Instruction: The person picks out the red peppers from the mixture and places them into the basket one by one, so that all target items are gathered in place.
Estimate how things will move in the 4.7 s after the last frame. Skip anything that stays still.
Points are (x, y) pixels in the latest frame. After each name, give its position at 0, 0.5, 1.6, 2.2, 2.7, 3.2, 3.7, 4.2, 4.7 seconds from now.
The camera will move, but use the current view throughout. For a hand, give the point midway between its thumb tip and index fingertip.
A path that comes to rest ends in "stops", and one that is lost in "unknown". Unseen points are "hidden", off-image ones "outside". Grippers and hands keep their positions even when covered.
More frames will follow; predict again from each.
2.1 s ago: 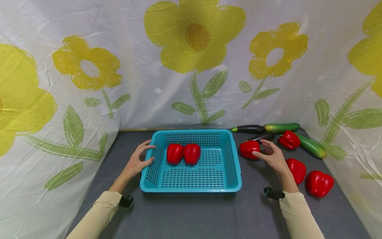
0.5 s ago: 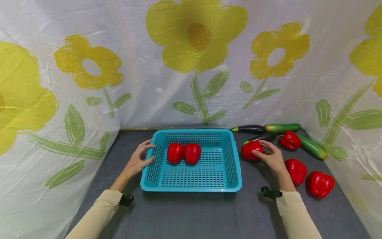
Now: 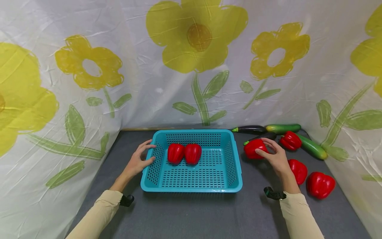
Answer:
red bell pepper: (255, 149) (257, 147) (253, 147) (251, 144) (246, 140) (240, 138) (232, 138) (222, 139) (215, 141)
right hand: (251, 143) (252, 140) (246, 139) (243, 138) (239, 135) (238, 132) (229, 134) (219, 133) (212, 134)

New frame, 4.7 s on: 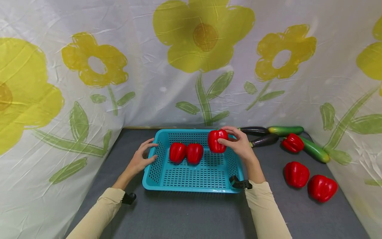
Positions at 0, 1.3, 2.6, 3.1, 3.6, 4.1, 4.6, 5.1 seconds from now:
red bell pepper: (218, 141) (212, 144) (212, 148) (211, 151) stops
right hand: (214, 134) (206, 137) (205, 140) (205, 143) (203, 139) (208, 134) (215, 133) (225, 132)

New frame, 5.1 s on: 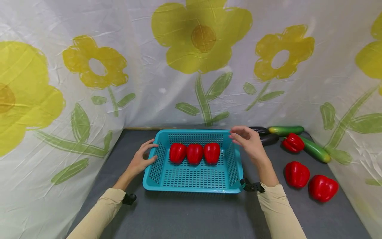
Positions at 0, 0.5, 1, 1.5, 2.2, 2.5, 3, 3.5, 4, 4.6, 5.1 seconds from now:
red bell pepper: (297, 175) (297, 175) (297, 175) (297, 175) (297, 175) (297, 175) (297, 175) (297, 175) (295, 174) (295, 174) (290, 167)
right hand: (225, 132) (241, 132) (255, 140) (268, 146) (281, 149) (287, 151) (291, 160) (288, 165) (285, 168) (283, 169) (281, 161)

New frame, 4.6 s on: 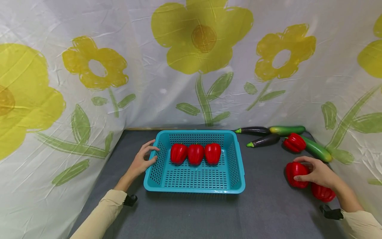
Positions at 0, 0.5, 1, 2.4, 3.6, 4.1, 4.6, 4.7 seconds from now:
red bell pepper: (297, 174) (293, 167) (284, 159) (261, 144) (248, 141) (235, 142) (228, 142) (226, 142)
right hand: (285, 168) (282, 161) (277, 154) (260, 140) (247, 136) (236, 137) (228, 136) (226, 136)

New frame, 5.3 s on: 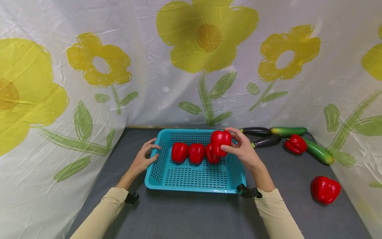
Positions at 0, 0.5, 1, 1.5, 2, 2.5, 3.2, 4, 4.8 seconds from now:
red bell pepper: (221, 143) (211, 147) (200, 151) (192, 155) (183, 158) (178, 163) (176, 168) (174, 171) (173, 174)
right hand: (217, 138) (206, 140) (196, 144) (186, 148) (179, 152) (174, 156) (171, 161) (170, 164) (170, 165)

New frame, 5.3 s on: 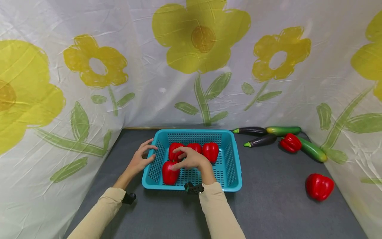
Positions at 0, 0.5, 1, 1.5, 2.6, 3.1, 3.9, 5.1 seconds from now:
right hand: (167, 159) (173, 153) (186, 146) (201, 143) (226, 146) (235, 150) (267, 156) (312, 165)

